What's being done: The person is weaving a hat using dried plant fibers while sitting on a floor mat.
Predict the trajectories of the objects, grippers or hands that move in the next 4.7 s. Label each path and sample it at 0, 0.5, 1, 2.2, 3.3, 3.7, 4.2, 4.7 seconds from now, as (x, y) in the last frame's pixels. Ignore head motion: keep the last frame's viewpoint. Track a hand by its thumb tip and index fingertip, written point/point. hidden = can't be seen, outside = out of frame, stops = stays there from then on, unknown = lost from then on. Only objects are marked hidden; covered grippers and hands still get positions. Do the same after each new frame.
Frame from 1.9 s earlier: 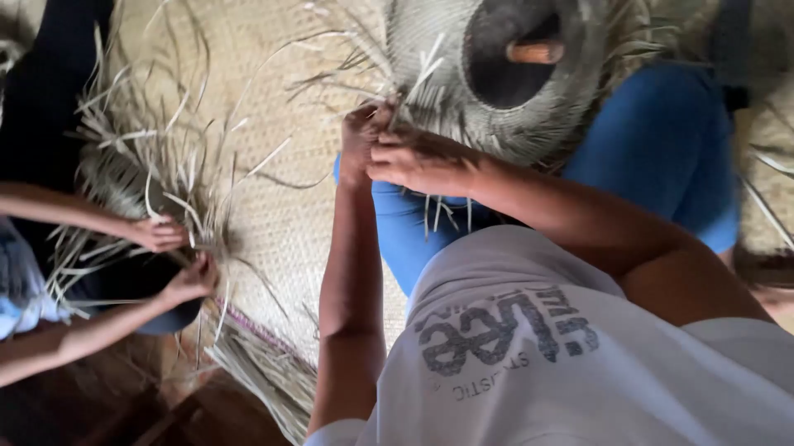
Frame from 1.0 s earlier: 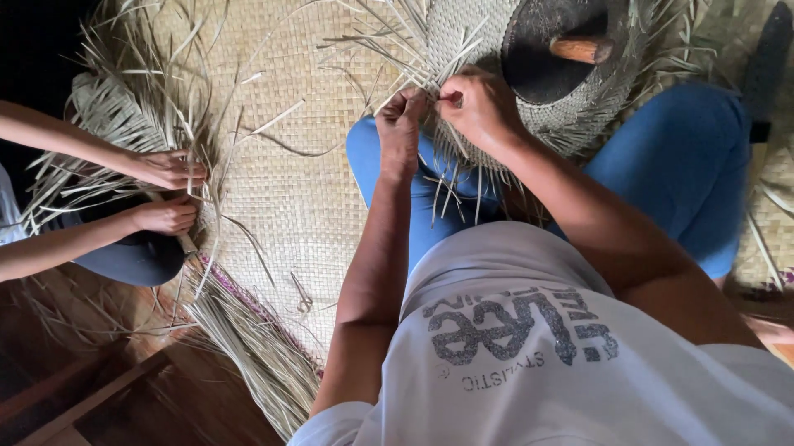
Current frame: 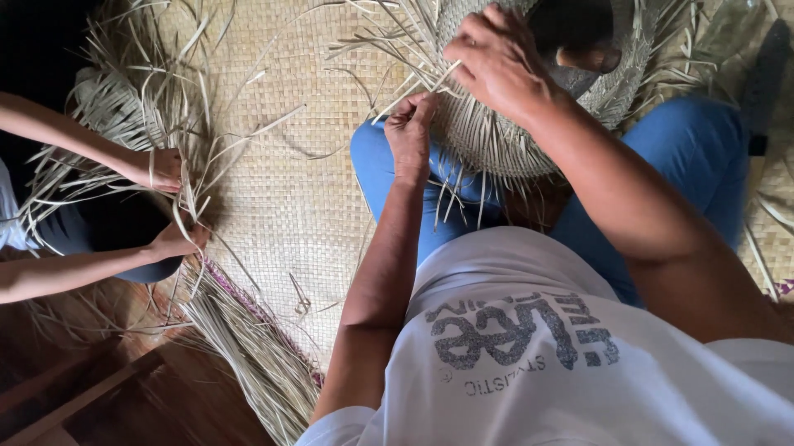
left hand: (430, 100)/(432, 96) (431, 96)/(431, 90) (433, 97)/(432, 90) (431, 91)/(430, 83) (435, 87)/(434, 82) stops
right hand: (457, 64)/(459, 60) (433, 78)/(441, 73) (452, 86)/(449, 85) (428, 63)/(431, 62) (435, 59)/(442, 55) (439, 65)/(442, 65) (466, 108)/(466, 114) (447, 69)/(440, 62)

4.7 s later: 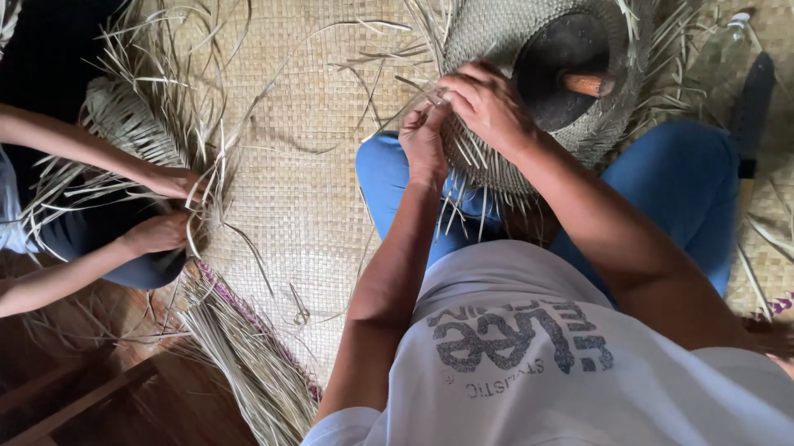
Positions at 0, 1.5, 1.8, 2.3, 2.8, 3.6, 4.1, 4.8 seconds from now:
right hand: (451, 89)/(444, 82) (426, 106)/(434, 112) (438, 128)/(446, 116) (465, 110)/(456, 110) (465, 85)/(459, 91) (439, 92)/(441, 89) (451, 96)/(438, 97) (454, 97)/(462, 102)

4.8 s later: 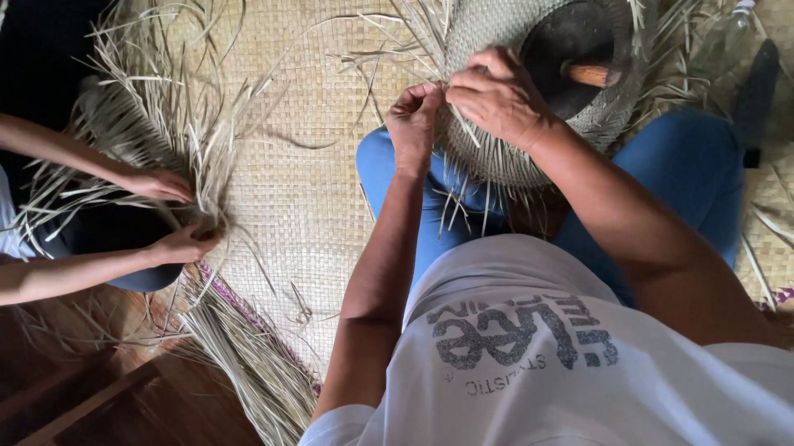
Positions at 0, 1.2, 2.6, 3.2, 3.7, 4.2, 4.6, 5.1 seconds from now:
right hand: (450, 90)/(458, 94) (443, 79)/(448, 78) (447, 114)/(454, 108) (454, 82)/(449, 85) (468, 64)/(464, 53) (441, 85)/(439, 89) (442, 68)/(446, 81) (445, 76)/(445, 74)

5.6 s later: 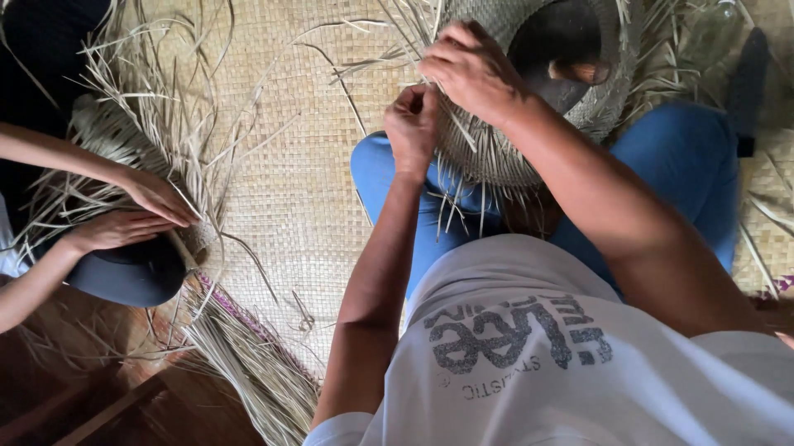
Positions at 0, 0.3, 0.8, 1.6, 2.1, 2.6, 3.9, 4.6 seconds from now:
left hand: (434, 93)/(436, 96) (431, 93)/(431, 86) (434, 90)/(435, 82) (434, 86)/(435, 75) (428, 92)/(426, 88) (417, 91)/(426, 89) (425, 92)/(426, 86) (430, 87)/(430, 85)
right hand: (425, 62)/(425, 67) (420, 48)/(430, 47) (462, 126)/(451, 121) (438, 80)/(431, 58) (416, 111)/(415, 104) (442, 109)/(445, 96) (434, 82)/(436, 71) (446, 90)/(438, 89)

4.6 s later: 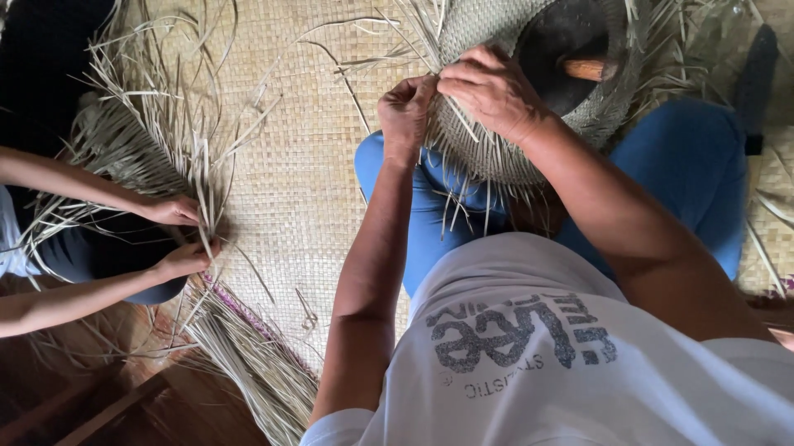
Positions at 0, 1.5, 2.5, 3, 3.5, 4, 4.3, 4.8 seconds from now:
right hand: (448, 85)/(440, 84) (438, 53)/(432, 51) (441, 58)/(441, 67) (431, 101)/(442, 90) (449, 89)/(453, 97) (452, 56)/(447, 60) (469, 48)/(469, 59) (428, 67)/(438, 59)

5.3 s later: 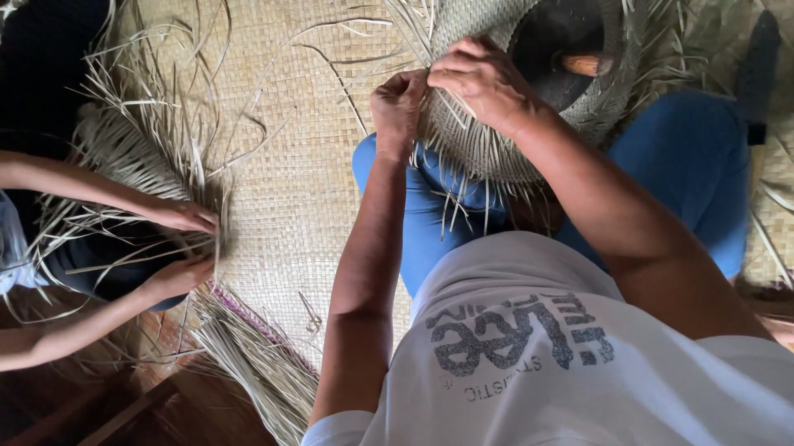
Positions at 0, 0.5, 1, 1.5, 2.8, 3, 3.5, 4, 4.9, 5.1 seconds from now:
left hand: (424, 77)/(425, 73) (429, 72)/(426, 67) (430, 75)/(431, 75) (425, 70)/(427, 64) (432, 72)/(408, 41) (433, 67)/(408, 52) (367, 61)/(340, 30) (419, 70)/(418, 73) (422, 76)/(424, 73) (422, 76)/(427, 73)
right hand: (443, 80)/(431, 80) (432, 58)/(430, 56) (423, 47)/(425, 51) (433, 54)/(438, 58) (433, 61)/(433, 57) (438, 55)/(434, 55) (431, 95)/(447, 91) (448, 86)/(451, 87) (463, 46)/(458, 53) (458, 45)/(463, 52)

